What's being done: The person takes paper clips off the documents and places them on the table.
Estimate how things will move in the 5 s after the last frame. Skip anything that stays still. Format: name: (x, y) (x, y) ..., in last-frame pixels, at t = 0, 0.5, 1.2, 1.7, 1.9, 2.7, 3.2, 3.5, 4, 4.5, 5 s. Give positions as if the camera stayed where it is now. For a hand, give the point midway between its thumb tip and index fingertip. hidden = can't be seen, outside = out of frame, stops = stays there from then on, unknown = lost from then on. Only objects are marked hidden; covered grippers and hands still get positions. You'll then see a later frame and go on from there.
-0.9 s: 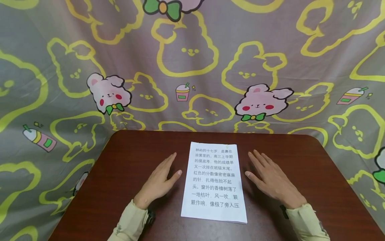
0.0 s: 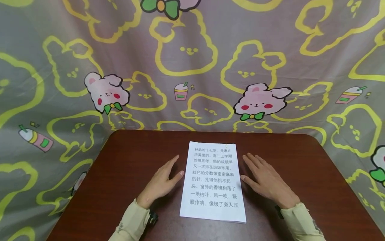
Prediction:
yellow paper clip: (226, 145) (226, 145) (226, 145) (226, 145) (226, 145) (226, 145) (226, 145) (226, 145) (225, 144) (223, 142) (226, 137)
right hand: (243, 168) (241, 168) (238, 169) (238, 169) (239, 169) (239, 167) (236, 167) stops

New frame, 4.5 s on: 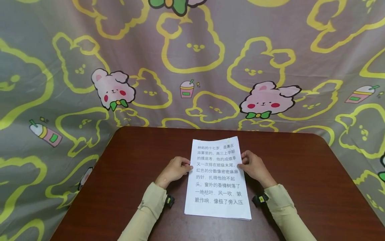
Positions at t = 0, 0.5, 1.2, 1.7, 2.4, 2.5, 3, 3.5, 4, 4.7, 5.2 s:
stack of printed white sheets: (217, 175) (217, 173) (216, 171) (214, 169) (213, 166) (213, 166) (215, 165) (215, 163) (215, 165) stops
yellow paper clip: (228, 141) (232, 136) (232, 133) (232, 129) (235, 125) (235, 125) (237, 124) (238, 122) (239, 124) (240, 126) (241, 128)
left hand: (191, 166) (191, 166) (192, 159) (194, 154) (192, 152) stops
right hand: (240, 162) (240, 164) (238, 160) (238, 159) (240, 157) (240, 157) (242, 156) (243, 156) (243, 151) (243, 137) (240, 131)

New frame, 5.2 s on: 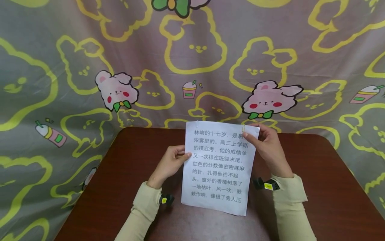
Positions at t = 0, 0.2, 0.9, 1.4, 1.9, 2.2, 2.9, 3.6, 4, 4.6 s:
yellow paper clip: (244, 128) (244, 128) (245, 130) (246, 130) (253, 126) (254, 125) (260, 125) (264, 127) (266, 133) (267, 139)
right hand: (243, 131) (243, 131) (243, 132) (244, 132) (251, 129) (253, 128) (259, 126) (262, 128) (266, 133) (266, 140)

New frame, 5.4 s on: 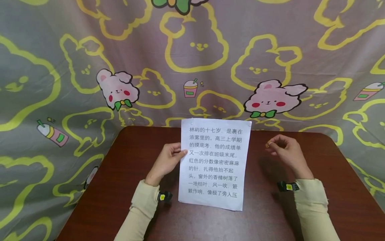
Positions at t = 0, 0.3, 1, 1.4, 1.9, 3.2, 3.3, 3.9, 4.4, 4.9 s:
yellow paper clip: (268, 145) (267, 148) (264, 156) (263, 163) stops
right hand: (269, 144) (269, 147) (266, 155) (265, 163) (265, 166) (267, 164) (266, 162) (265, 153) (266, 144) (263, 134)

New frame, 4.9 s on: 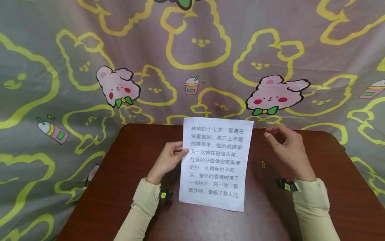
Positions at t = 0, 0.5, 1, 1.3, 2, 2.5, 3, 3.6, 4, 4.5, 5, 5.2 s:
stack of printed white sheets: (214, 163) (214, 164) (215, 164) (215, 164) (216, 165) (217, 166) (218, 168) (219, 171) (218, 171) (214, 165) stops
pale pink paper clip: (194, 120) (194, 120) (195, 119) (195, 120) (196, 120) (199, 121) (203, 122) (205, 122) (209, 120) (224, 116) (241, 121) (247, 123)
right hand: (266, 134) (259, 124) (242, 117) (235, 118) (217, 118) (208, 119) (201, 123) (202, 125) (206, 122) (222, 117) (238, 122) (244, 124)

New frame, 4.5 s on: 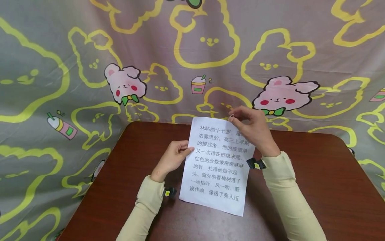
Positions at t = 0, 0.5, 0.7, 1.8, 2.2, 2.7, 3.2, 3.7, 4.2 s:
stack of printed white sheets: (219, 165) (217, 164) (217, 165) (214, 164) (213, 165) (212, 166) (210, 168) (210, 172) (209, 172)
pale pink paper clip: (231, 116) (247, 121) (254, 124) (264, 140) (264, 145) (259, 156) (257, 161) stops
left hand: (196, 148) (194, 147) (194, 147) (192, 147) (192, 148) (192, 150) (190, 153) (190, 157) (187, 156)
right hand: (229, 117) (245, 123) (251, 124) (263, 141) (264, 145) (259, 156) (258, 160) stops

